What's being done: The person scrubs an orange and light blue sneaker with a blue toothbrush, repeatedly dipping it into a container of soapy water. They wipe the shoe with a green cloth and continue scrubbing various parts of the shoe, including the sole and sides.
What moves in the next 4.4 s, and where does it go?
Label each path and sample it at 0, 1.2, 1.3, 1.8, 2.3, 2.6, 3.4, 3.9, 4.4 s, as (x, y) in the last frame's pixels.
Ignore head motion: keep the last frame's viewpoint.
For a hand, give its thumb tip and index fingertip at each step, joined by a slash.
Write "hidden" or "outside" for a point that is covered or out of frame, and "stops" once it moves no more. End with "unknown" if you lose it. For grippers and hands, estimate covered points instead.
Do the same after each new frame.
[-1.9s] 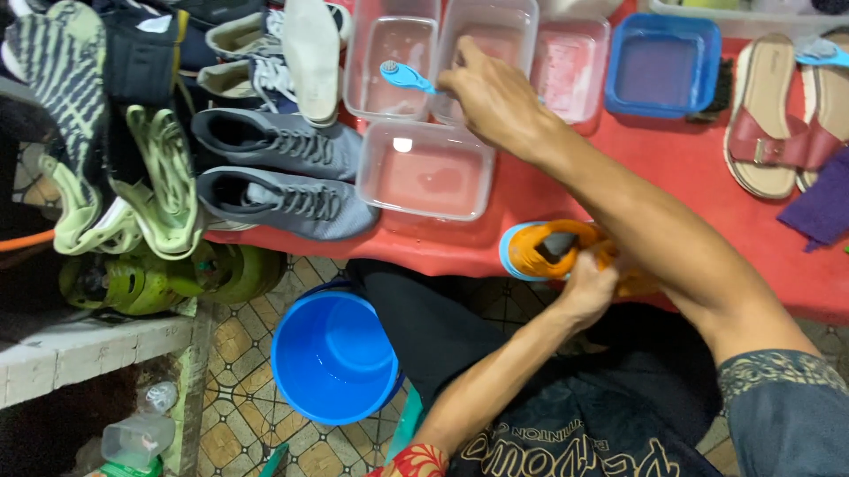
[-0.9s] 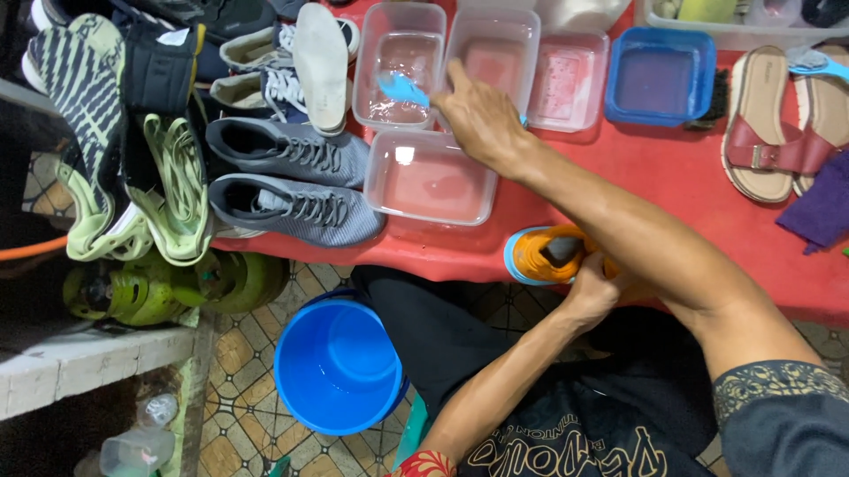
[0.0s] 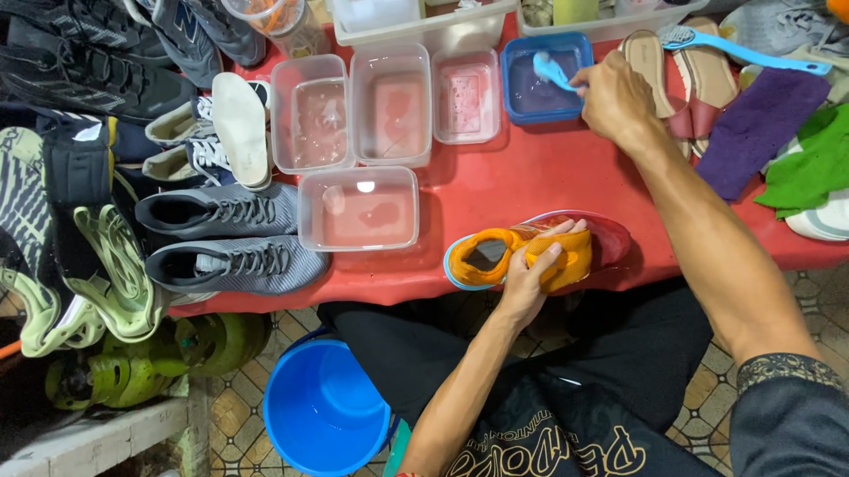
blue long-handled toothbrush: (578, 89) (618, 267) (630, 274) (648, 260) (660, 247) (647, 248) (647, 248) (652, 250) (645, 240)
left hand: (560, 246)/(572, 222) (572, 239)/(566, 212) (576, 237)/(569, 212) (546, 224)/(563, 211) (537, 226)/(569, 217) (537, 229)/(570, 223) (539, 227)/(568, 216) (536, 232)/(560, 214) (558, 258)/(559, 215)
right hand: (582, 89)/(572, 86) (612, 273)/(596, 250) (593, 260)/(596, 222) (573, 239)/(588, 208) (576, 237)/(584, 214) (556, 241)/(563, 234) (564, 252)/(559, 237) (554, 244)/(567, 230) (556, 239)/(569, 231)

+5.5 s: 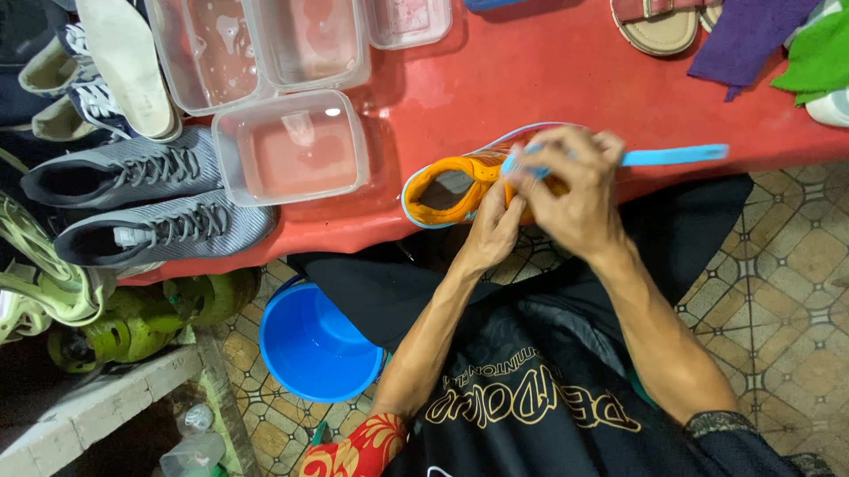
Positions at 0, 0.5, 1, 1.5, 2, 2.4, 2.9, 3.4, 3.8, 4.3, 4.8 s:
orange and light blue sneaker: (488, 176) (490, 177) (494, 176) (498, 176) (507, 175) (509, 175) (506, 181) (486, 176) (487, 175) (484, 176) (492, 175)
blue long-handled toothbrush: (618, 159) (615, 162) (634, 152) (643, 175) (639, 179) (640, 181) (636, 192) (603, 185) (611, 179) (598, 189) (624, 174)
left hand: (517, 186)/(544, 188) (522, 191)/(544, 210) (522, 181)/(543, 181) (524, 181)/(544, 176) (530, 175)/(541, 153) (521, 177)/(524, 149) (515, 192)/(514, 174) (504, 206)/(506, 173) (512, 211)/(522, 177) (518, 197)/(530, 165) (514, 217)/(521, 187)
right hand: (507, 174)/(517, 167) (505, 184)/(513, 176) (514, 163)/(524, 152) (520, 177)/(532, 168) (541, 176)/(552, 170) (549, 170)/(559, 159) (549, 171)/(557, 158) (497, 193)/(504, 180) (503, 178)/(510, 177) (489, 202)/(495, 187) (507, 184)/(513, 181)

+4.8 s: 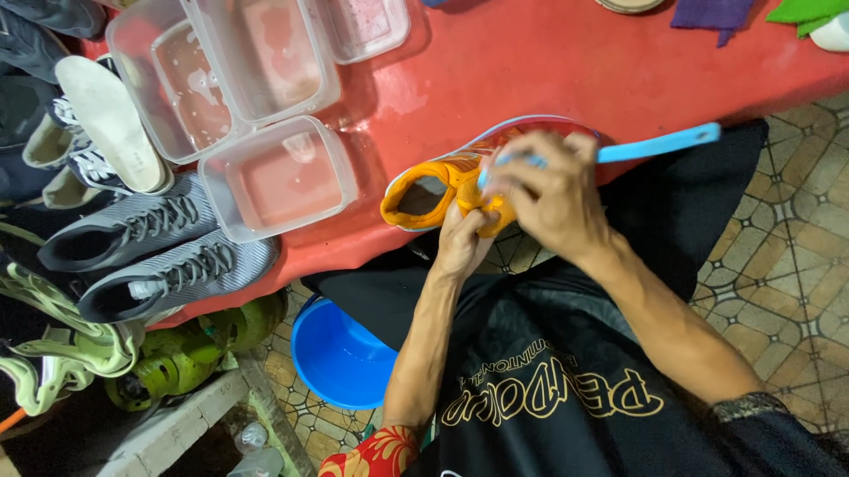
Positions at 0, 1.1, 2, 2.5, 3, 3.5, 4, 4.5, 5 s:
orange and light blue sneaker: (468, 176) (481, 180) (491, 172) (496, 172) (493, 172) (487, 171) (496, 169) (503, 175) (505, 175)
blue long-handled toothbrush: (601, 155) (629, 152) (616, 195) (598, 202) (620, 183) (615, 177) (611, 206) (612, 213) (634, 216)
left hand: (499, 214)/(499, 183) (504, 208)/(501, 150) (483, 210)/(493, 135) (471, 176)/(498, 133) (463, 176)/(498, 132) (458, 172)/(500, 132) (459, 167)/(499, 128) (508, 166)/(505, 148) (482, 161)/(494, 152)
right hand: (482, 184)/(488, 180) (504, 171)/(518, 161) (508, 206)/(515, 207) (495, 226)/(495, 229) (506, 191)/(515, 186) (500, 188)/(506, 186) (501, 214)/(498, 215) (562, 177)/(569, 158) (546, 179)/(558, 144)

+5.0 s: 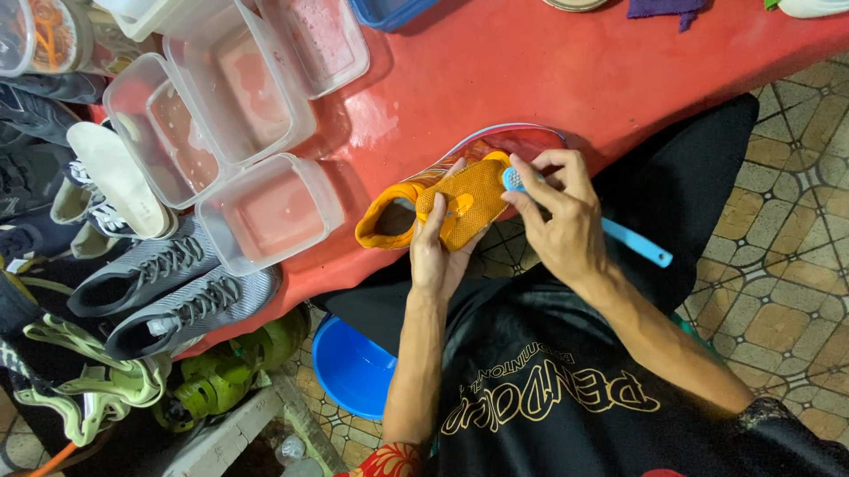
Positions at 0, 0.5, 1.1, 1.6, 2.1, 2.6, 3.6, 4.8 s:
blue long-handled toothbrush: (594, 221) (586, 216) (580, 209) (578, 220) (559, 243) (567, 239) (595, 228) (611, 119)
left hand: (439, 184)/(452, 172) (442, 189)/(453, 178) (441, 184)/(450, 172) (437, 185)/(452, 174) (435, 180)/(453, 176) (435, 194)/(448, 177) (433, 199)/(462, 187) (451, 210)/(463, 184)
right hand: (505, 192)/(512, 158) (494, 185)/(502, 151) (480, 195)/(480, 163) (475, 202)/(477, 172) (463, 239)/(455, 206) (474, 228)/(471, 193) (489, 188)/(497, 151) (673, 46)/outside

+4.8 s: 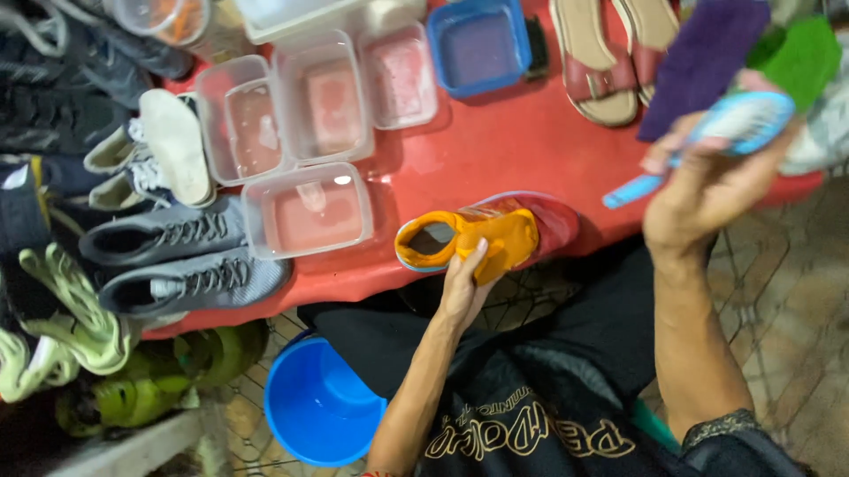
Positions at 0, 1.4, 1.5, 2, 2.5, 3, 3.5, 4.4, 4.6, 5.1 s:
orange and light blue sneaker: (487, 235) (448, 245) (445, 247) (447, 246) (448, 249) (487, 242) (495, 247) (483, 249) stops
blue long-handled toothbrush: (690, 152) (262, 154) (260, 143) (268, 143) (308, 129) (562, 144) stops
green cloth: (800, 60) (800, 60) (800, 60) (800, 60) (800, 60) (800, 60) (769, 78) (506, 223) (497, 242) (520, 284)
left hand: (485, 241)/(494, 225) (503, 240)/(516, 221) (502, 240)/(513, 222) (507, 246)/(515, 230) (500, 250)/(504, 236) (505, 244)/(500, 229) (474, 235)/(498, 223) (474, 230)/(505, 219) (472, 232)/(501, 221) (464, 225)/(496, 211)
right hand: (711, 135)/(741, 86) (260, 149)/(273, 157) (244, 137)/(260, 129) (260, 142)/(263, 142) (315, 143)/(312, 124) (571, 154)/(573, 144) (769, 101)/(800, 90) (504, 248)/(515, 221) (478, 283)/(480, 258) (517, 298)/(522, 272)

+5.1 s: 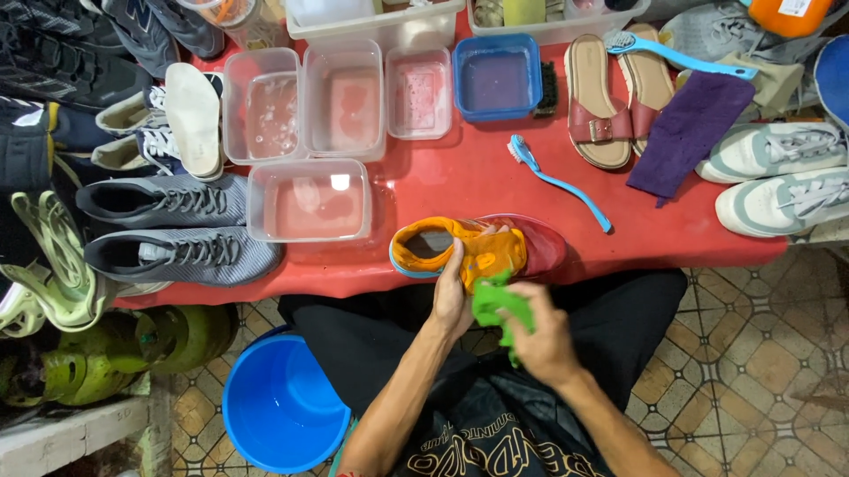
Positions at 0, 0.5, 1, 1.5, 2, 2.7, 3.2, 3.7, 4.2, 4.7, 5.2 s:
orange and light blue sneaker: (478, 249) (477, 251) (485, 253) (484, 249) (487, 250) (480, 250) (472, 250) (480, 246) (478, 249) (475, 247) (462, 228)
green cloth: (501, 307) (520, 267) (678, 281) (531, 239) (554, 257) (546, 242) (543, 240) (592, 300) (577, 249) (510, 264) (488, 243)
left hand: (462, 233)/(493, 225) (484, 238)/(505, 226) (533, 234)/(548, 201) (515, 275)/(519, 216) (528, 279)/(521, 218) (544, 282)/(550, 218) (539, 275)/(545, 222) (542, 283)/(552, 226) (487, 245)/(456, 219) (469, 253)/(448, 226) (454, 216)/(484, 243)
right hand: (501, 312)/(509, 287) (512, 282)/(505, 252) (713, 289)/(728, 281) (526, 260)/(519, 229) (571, 279)/(554, 263) (556, 248)/(572, 216) (553, 238)/(562, 213) (584, 283)/(594, 268) (570, 246)/(581, 228) (506, 280)/(511, 249) (472, 275)/(472, 241)

